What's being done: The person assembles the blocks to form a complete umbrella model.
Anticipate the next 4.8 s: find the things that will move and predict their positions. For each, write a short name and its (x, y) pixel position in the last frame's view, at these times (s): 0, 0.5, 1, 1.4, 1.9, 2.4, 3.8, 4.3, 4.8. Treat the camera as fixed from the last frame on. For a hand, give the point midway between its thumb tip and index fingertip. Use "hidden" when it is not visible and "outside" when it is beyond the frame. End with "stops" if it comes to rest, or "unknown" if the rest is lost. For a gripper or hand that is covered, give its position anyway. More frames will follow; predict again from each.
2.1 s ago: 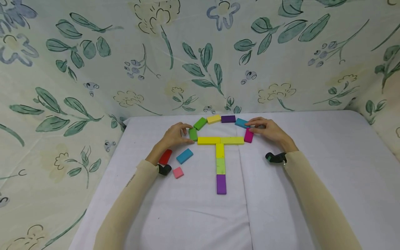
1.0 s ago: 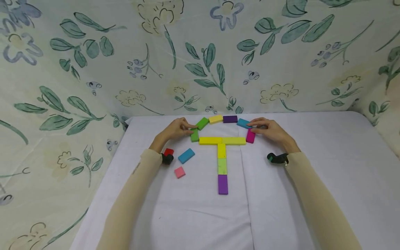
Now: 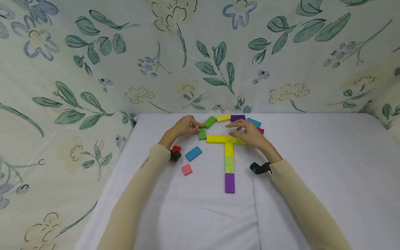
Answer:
blue rectangular block: (193, 153) (193, 153) (193, 153) (193, 153) (193, 153) (193, 153) (199, 161) (214, 189) (219, 198)
left hand: (206, 128) (206, 128) (206, 128) (206, 127) (205, 125) (194, 135) (196, 164) (211, 190) (216, 199)
right hand: (232, 130) (228, 135) (225, 137) (217, 129) (209, 126) stops

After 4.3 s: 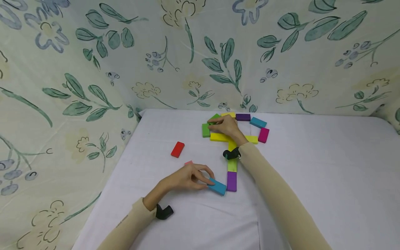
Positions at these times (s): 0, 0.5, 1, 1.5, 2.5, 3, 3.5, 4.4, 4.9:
blue rectangular block: (217, 187) (221, 196) (224, 195) (223, 198) (222, 195) stops
left hand: (213, 187) (218, 197) (221, 197) (220, 197) (220, 196) (220, 195) (220, 193) (217, 182) (179, 148)

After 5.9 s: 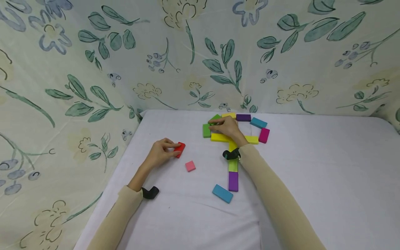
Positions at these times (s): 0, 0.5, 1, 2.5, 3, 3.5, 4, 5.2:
red rectangular block: (179, 150) (179, 149) (178, 149) (198, 166) (204, 182) (207, 183) stops
left hand: (183, 149) (182, 150) (182, 150) (200, 169) (207, 184) (210, 186) (211, 184) (218, 186)

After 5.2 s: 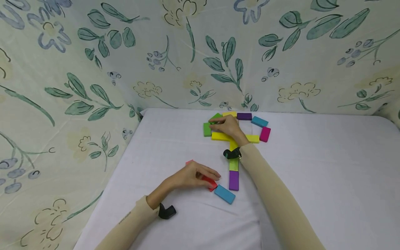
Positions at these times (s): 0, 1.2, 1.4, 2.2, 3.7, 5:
left hand: (219, 185) (225, 196) (225, 196) (224, 193) (210, 180) (190, 163)
right hand: (214, 123) (214, 123) (214, 123) (226, 144) (235, 194) (236, 194)

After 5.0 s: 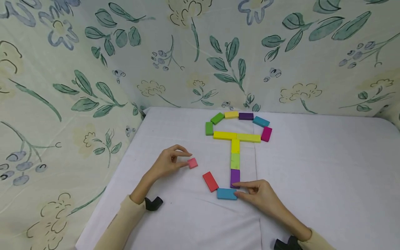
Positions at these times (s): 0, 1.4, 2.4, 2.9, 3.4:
small pink square block: (193, 163) (202, 166) (203, 168) stops
left hand: (193, 161) (204, 168) stops

